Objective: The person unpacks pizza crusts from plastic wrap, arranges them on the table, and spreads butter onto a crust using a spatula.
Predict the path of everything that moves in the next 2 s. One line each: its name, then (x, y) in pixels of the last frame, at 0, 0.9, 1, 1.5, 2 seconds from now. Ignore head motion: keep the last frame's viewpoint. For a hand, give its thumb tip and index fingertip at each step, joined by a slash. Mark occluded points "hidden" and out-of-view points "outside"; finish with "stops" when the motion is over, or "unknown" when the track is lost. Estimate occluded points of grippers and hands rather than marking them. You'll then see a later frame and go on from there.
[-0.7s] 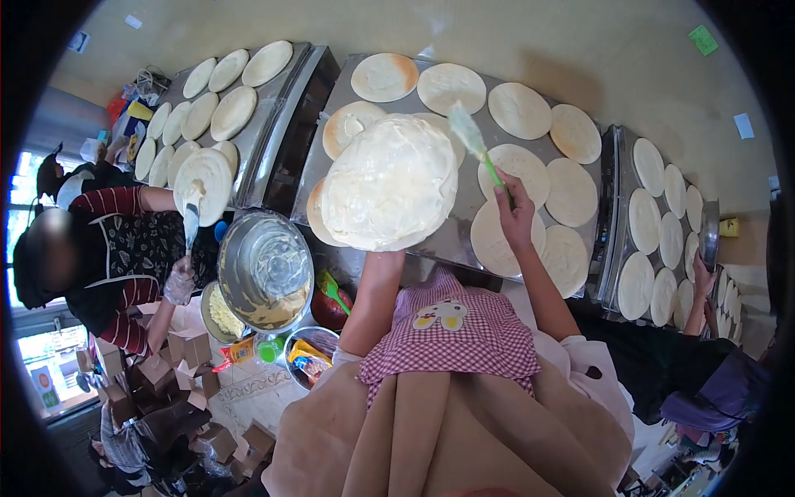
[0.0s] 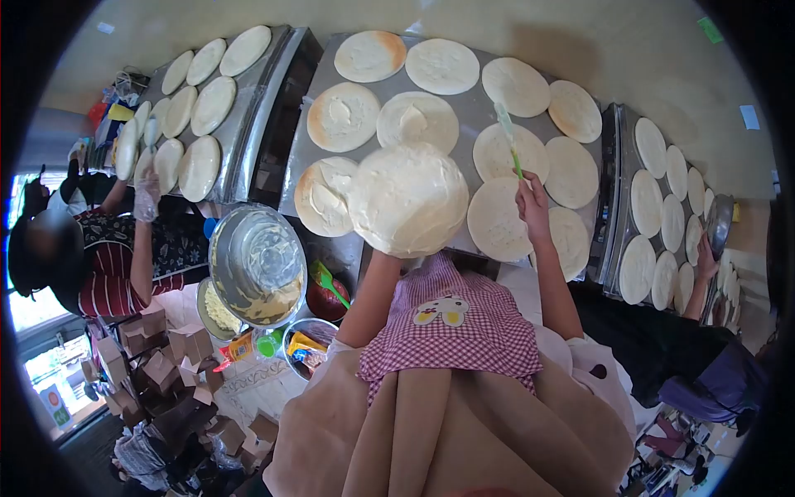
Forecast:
green-handled spatula with pale blade: (511, 142) (438, 197) (432, 204) (320, 264) (291, 267)
left hand: (371, 212)/(391, 199) (358, 244)/(382, 239) (298, 258)/(340, 234) (193, 439)/(237, 456) (215, 471)/(253, 468)
right hand: (520, 183)/(515, 173) (461, 227)/(460, 217) (447, 226)/(445, 217) (346, 276)/(344, 264) (297, 276)/(299, 264)

